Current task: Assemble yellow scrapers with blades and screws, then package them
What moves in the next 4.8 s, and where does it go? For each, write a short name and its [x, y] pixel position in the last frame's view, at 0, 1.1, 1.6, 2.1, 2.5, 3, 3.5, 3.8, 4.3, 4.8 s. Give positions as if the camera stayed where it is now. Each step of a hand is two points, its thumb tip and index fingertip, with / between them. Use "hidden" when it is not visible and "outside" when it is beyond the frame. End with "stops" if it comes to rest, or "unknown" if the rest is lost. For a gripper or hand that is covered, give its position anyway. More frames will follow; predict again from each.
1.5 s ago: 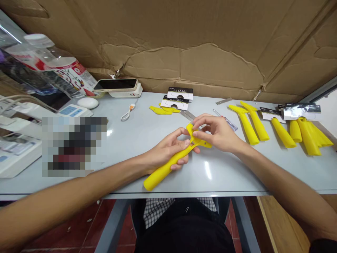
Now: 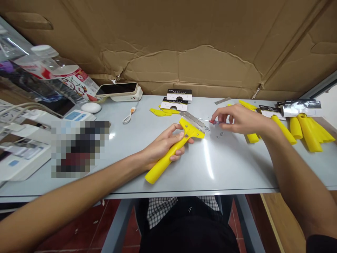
small clear-handled screwdriver: [220, 122] [206, 124] stops
right hand: [222, 127]/[213, 123] [213, 124]/[202, 125] [209, 123]/[201, 127] [208, 127]/[207, 125] [212, 126]/[209, 120] [211, 124]/[209, 117] [214, 125]/[209, 119] [208, 122]/[211, 116] [208, 123]/[211, 119] [208, 124]/[211, 118]

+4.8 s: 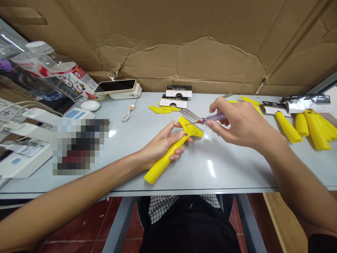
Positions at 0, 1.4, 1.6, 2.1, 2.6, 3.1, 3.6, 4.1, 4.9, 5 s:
right hand: [208, 121]/[212, 115] [207, 122]/[210, 119] [211, 124]/[207, 117] [212, 123]/[207, 115] [209, 120]/[211, 118] [207, 120]/[212, 118] [207, 119]/[213, 119] [204, 120]/[210, 117] [203, 122]/[209, 122] [206, 125]/[208, 122]

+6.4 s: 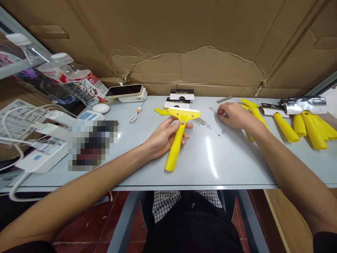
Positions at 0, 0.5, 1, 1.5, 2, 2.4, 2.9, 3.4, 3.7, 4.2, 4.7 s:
yellow scraper with blade: [178, 138] [181, 133] [189, 127] [188, 130] [187, 130] [188, 131] [209, 104] [211, 103] [216, 96] [211, 102] [205, 110]
black and white packaging card: [177, 103] [177, 103] [177, 103] [180, 100] [183, 98] [182, 87] [186, 105] [189, 116] [191, 124] [189, 122] [194, 124]
left hand: [183, 120]/[184, 119] [179, 116]/[180, 114] [172, 112]/[169, 103] unknown
right hand: [221, 116]/[220, 115] [184, 140]/[185, 141] [185, 135]/[187, 133] [183, 139]/[186, 135] [183, 141]/[185, 136] [184, 141]/[186, 137] [205, 108]/[206, 109] [207, 106]/[208, 107] [211, 102]/[214, 102] [204, 109]/[207, 107] [195, 123]/[197, 118]

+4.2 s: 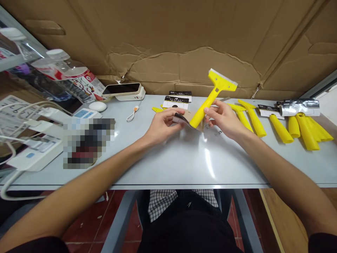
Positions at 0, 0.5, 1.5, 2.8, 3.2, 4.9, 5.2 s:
yellow scraper with blade: [208, 103] [202, 111] [185, 141] [185, 142] [186, 150] [183, 145] [186, 147]
black and white packaging card: [186, 122] [191, 124] [189, 122] [179, 115] [182, 126] [186, 125] [186, 124]
left hand: [187, 125]/[185, 120] [190, 127]/[188, 116] [189, 126]/[181, 105] [179, 116]/[169, 105] [179, 124]/[181, 119] [177, 130]/[182, 130] [176, 133]/[179, 126]
right hand: [201, 110]/[205, 107] [192, 123]/[194, 118] [194, 118]/[195, 121] [183, 146]/[186, 133] [190, 146]/[182, 141] [176, 174]/[175, 164] [188, 161]/[185, 144]

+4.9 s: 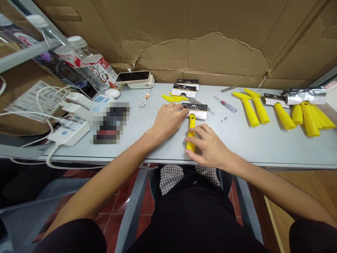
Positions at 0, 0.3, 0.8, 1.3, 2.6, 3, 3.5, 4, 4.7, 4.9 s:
yellow scraper with blade: [192, 129] [194, 130] [194, 130] [194, 130] [220, 141] [306, 88] [284, 112] [288, 112] stops
black and white packaging card: [194, 111] [194, 110] [194, 110] [194, 110] [210, 135] [299, 77] [276, 95] [283, 94] stops
yellow scraper body: [260, 107] [260, 107] [260, 107] [260, 107] [260, 107] [260, 107] [260, 107] [262, 99] [195, 119] [196, 127]
left hand: [186, 115]/[190, 116] [185, 117]/[187, 111] [180, 135]/[178, 122] [182, 136]/[180, 121] [173, 133]/[173, 125] [174, 133]/[174, 126] [175, 134]/[175, 126] [176, 134]/[177, 127] [190, 100]/[189, 98] [192, 108]/[192, 106]
right hand: [187, 150]/[185, 143] [197, 140]/[194, 126] [206, 133]/[207, 120] [207, 133]/[207, 119] [224, 147]/[216, 146] [301, 88]/[299, 83] [282, 97]/[283, 97] [258, 101]/[258, 96] [190, 119]/[190, 106] [192, 120]/[192, 118]

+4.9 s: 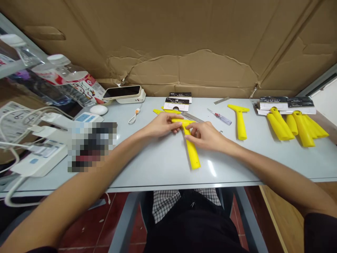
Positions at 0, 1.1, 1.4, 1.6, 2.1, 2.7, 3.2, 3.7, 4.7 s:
flat yellow clamp plate: [158, 112] [158, 112] [158, 112] [158, 112] [158, 112] [163, 114] [166, 114] [167, 120] [169, 120]
left hand: [185, 124]/[185, 120] [141, 97]/[150, 98] [143, 99]/[152, 99] [150, 102]/[153, 101] unknown
right hand: [185, 136]/[186, 133] [216, 101]/[210, 104] [216, 102]/[209, 105] [214, 104]/[208, 106] [225, 102]/[227, 105] [239, 114]/[237, 110] [222, 110]/[222, 108] [212, 119]/[212, 120] [201, 120]/[203, 120]

